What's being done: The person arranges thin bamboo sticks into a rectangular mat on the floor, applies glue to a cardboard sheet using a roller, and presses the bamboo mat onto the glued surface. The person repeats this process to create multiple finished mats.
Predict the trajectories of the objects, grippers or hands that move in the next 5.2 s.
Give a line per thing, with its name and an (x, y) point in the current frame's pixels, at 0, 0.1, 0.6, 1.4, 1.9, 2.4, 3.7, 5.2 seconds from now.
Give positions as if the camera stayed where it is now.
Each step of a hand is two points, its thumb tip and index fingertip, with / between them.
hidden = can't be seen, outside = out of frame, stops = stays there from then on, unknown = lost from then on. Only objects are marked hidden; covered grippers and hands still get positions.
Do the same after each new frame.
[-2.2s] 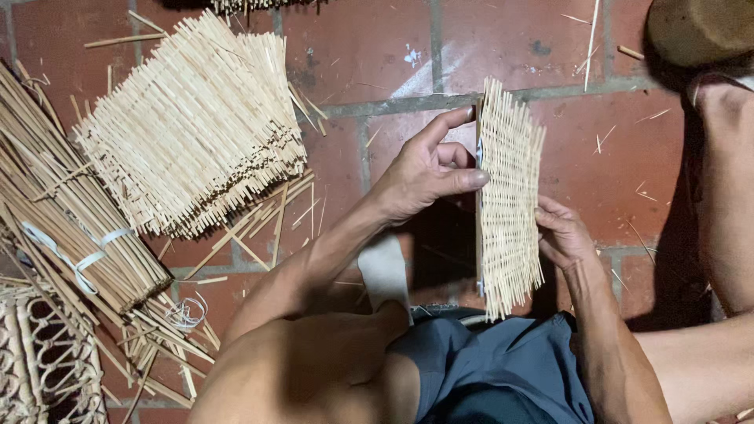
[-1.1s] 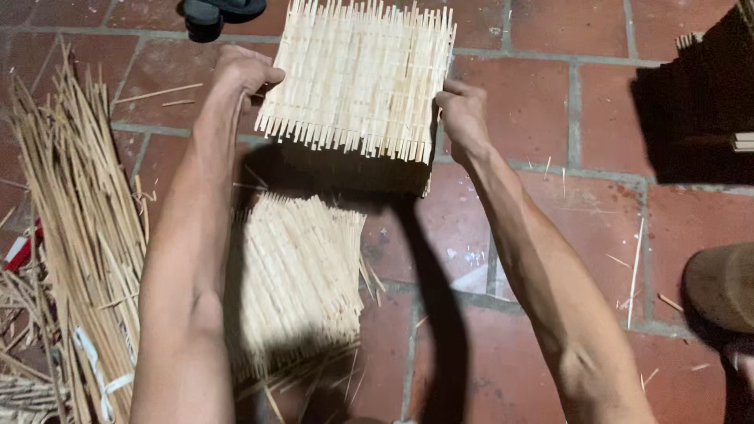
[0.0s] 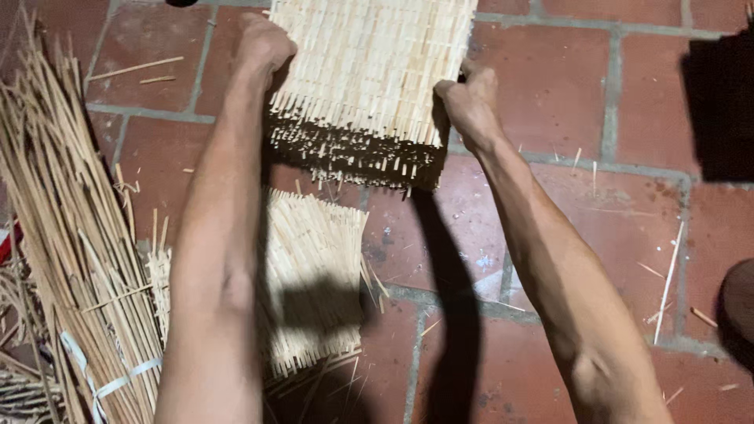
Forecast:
woven bamboo mat with cardboard backing: (371, 61) (372, 64) (375, 64) (352, 53) stops
stack of cardboard sheets: hidden hidden hidden outside outside outside outside (650, 244)
left hand: (291, 46)/(252, 22) (292, 44)/(253, 18) (283, 40)/(280, 16) (373, 128)/(367, 112) (548, 131)/(528, 114) (743, 73)/(669, 92) (719, 46)/(698, 77) (513, 270)/(465, 193)
right hand: (446, 89)/(436, 71) (447, 89)/(442, 67) (446, 86)/(461, 33) (509, 293)/(507, 290) outside outside outside outside/(750, 212)

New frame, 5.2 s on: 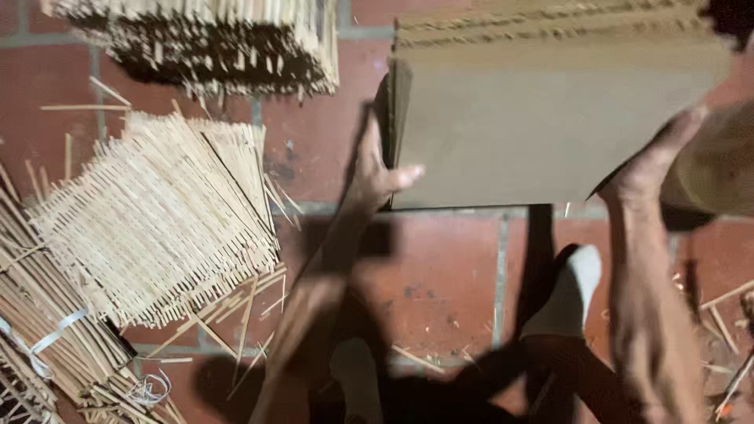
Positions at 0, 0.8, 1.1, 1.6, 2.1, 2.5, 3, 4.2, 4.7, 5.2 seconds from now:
stack of cardboard sheets: (548, 118) (511, 228) (512, 237) (516, 217) (503, 209) (509, 190) (490, 150) (497, 143) (506, 202) (506, 202)
left hand: (424, 170)/(375, 93) (409, 260)/(376, 164) (418, 265)/(379, 163) (428, 251)/(385, 161) (412, 242)/(401, 175) (418, 227)/(382, 151) (423, 127)/(425, 121) (430, 99)/(424, 98) (252, 116)/(215, 132) (397, 284)/(386, 287)
right hand: (698, 125)/(670, 69) (657, 216)/(604, 153) (485, 259)/(553, 167) (648, 197)/(594, 150) (626, 215)/(580, 172) (620, 171)/(568, 142) (605, 84)/(541, 88) (553, 121)/(550, 143) (489, 235)/(486, 225) (492, 235)/(491, 226)

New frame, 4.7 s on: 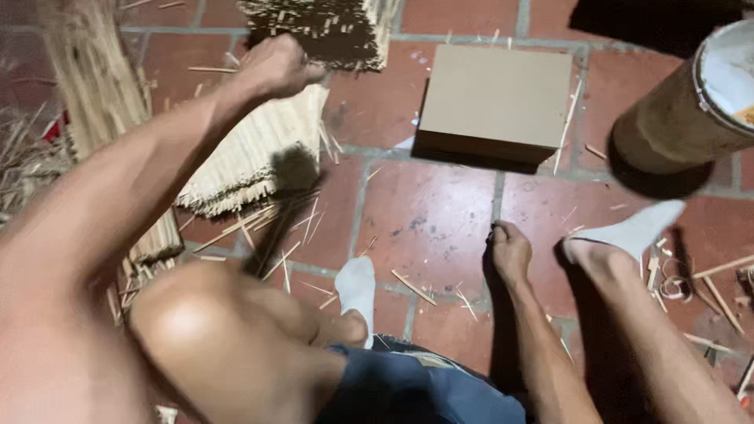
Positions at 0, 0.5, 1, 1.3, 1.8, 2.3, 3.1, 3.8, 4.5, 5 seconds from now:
woven bamboo mat: (253, 141) (253, 141) (247, 133) (244, 130) (219, 124) (476, 236) (456, 251) stops
short flat bamboo stick: (529, 326) (529, 326) (529, 326) (529, 326) (529, 326) (529, 326) (536, 285) (483, 181) (441, 164) (441, 164)
left hand: (319, 80)/(291, 90) (406, 251)/(396, 256) (217, 172)/(212, 176) (207, 174)/(204, 177) (168, 125)/(158, 131) (350, 204)/(354, 197) (411, 247)/(411, 224) (464, 310)/(482, 272) (464, 316)/(456, 291) (464, 312)/(452, 289)
right hand: (496, 225)/(495, 220) (500, 227)/(499, 221) (514, 238)/(515, 229) (515, 245)/(515, 237) (489, 248)/(490, 239) (547, 313)/(552, 322) (543, 303)/(540, 302) (493, 199)/(491, 199) (467, 188)/(470, 185) (466, 187)/(466, 180)

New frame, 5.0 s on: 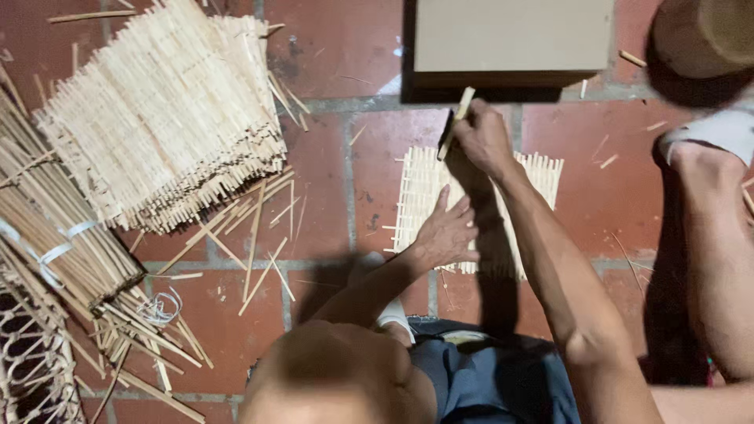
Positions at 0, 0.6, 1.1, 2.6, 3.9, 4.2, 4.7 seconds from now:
woven bamboo mat: (474, 212) (460, 214) (458, 215) (471, 159) (476, 160) stops
short flat bamboo stick: (456, 122) (519, 128) (504, 126) (631, 257) (563, 258) (517, 250) (511, 246)
left hand: (477, 259)/(459, 236) (491, 264)/(497, 217) (488, 267)/(493, 218) (509, 206)/(524, 167) (513, 195)/(529, 173) (495, 199)/(513, 174) (498, 203)/(518, 178)
right hand: (462, 121)/(460, 113) (497, 126)/(499, 124) (478, 129)/(481, 126) (567, 238)/(561, 237) (516, 252)/(521, 256) (483, 242)/(487, 245) (484, 240)/(489, 238)

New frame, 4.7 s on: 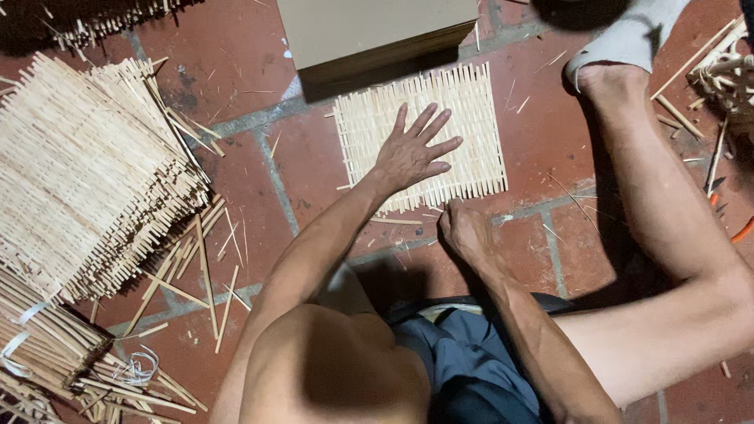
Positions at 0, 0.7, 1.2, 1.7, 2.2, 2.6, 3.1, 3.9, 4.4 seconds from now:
short flat bamboo stick: (448, 212) (419, 215) (424, 215) (420, 251) (396, 240) (396, 242) (454, 220) (490, 221) (540, 201)
left hand: (448, 171)/(460, 141) (425, 172)/(432, 135) (432, 172)/(438, 134) (428, 165)/(436, 129) (425, 168)/(430, 129) (428, 167)/(433, 126) (418, 171)/(416, 133) (459, 176)/(460, 134) (453, 181)/(437, 129)
right hand: (445, 210)/(450, 207) (424, 214)/(432, 214) (434, 213)/(442, 215) (440, 237)/(442, 233) (410, 230)/(417, 226) (408, 225)/(414, 219) (462, 219)/(464, 218) (482, 208)/(487, 207) (502, 172)/(504, 171)

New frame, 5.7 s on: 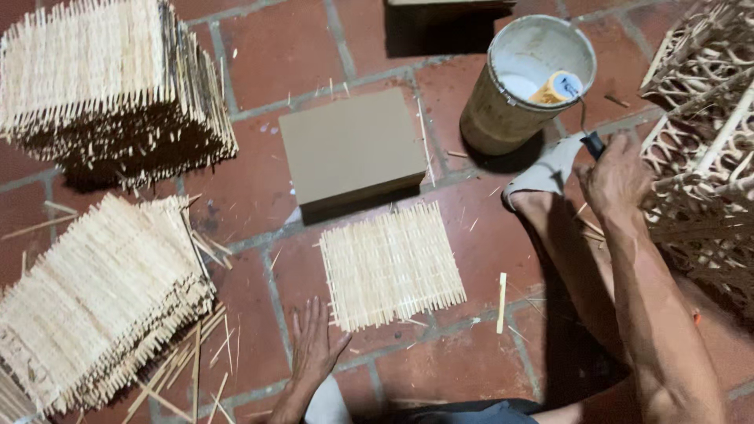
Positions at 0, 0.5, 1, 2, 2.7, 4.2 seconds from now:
glue roller with black handle: (565, 94) (530, 75) (547, 53) (561, 63) (361, 140) (426, 105)
left hand: (348, 335)/(321, 302) (345, 346)/(318, 311) (350, 337)/(321, 300) (323, 205)/(319, 183) (324, 185)/(312, 173) (326, 206)/(319, 192)
right hand: (582, 163)/(618, 136) (581, 81)/(598, 76) (602, 82)/(615, 86) (586, 123)/(576, 134) (426, 130)/(422, 116) (486, 82)/(478, 64)

